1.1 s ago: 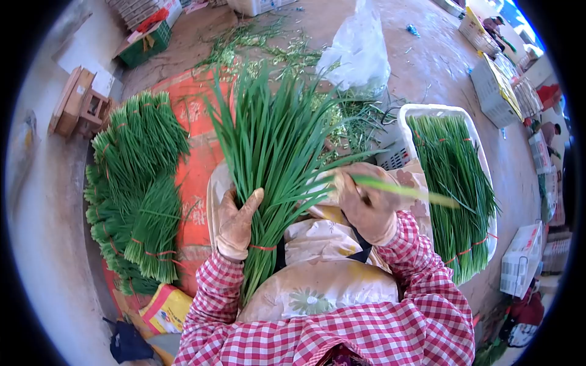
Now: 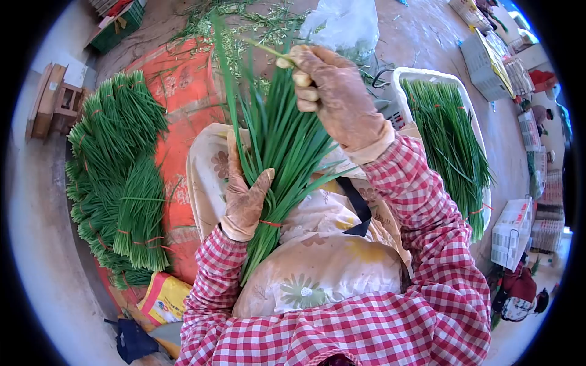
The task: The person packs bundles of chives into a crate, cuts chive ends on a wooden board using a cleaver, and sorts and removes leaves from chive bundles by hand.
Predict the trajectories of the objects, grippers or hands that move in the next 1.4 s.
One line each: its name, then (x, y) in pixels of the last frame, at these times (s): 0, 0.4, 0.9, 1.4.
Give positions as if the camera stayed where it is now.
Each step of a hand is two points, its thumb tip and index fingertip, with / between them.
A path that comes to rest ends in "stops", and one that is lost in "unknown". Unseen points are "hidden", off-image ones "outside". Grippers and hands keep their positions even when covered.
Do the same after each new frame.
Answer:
long green chive leaf: (229, 91) (240, 103) (251, 113) (248, 99)
thin yellowish leaf tip: (270, 50) (223, 71) hidden hidden
left hand: (275, 171)/(237, 134) (266, 167)/(258, 146) (281, 170)/(287, 161) (281, 171)/(290, 166)
right hand: (298, 51)/(284, 58) (246, 63)/(237, 66) (300, 67)/(300, 56) (316, 141)/(306, 138)

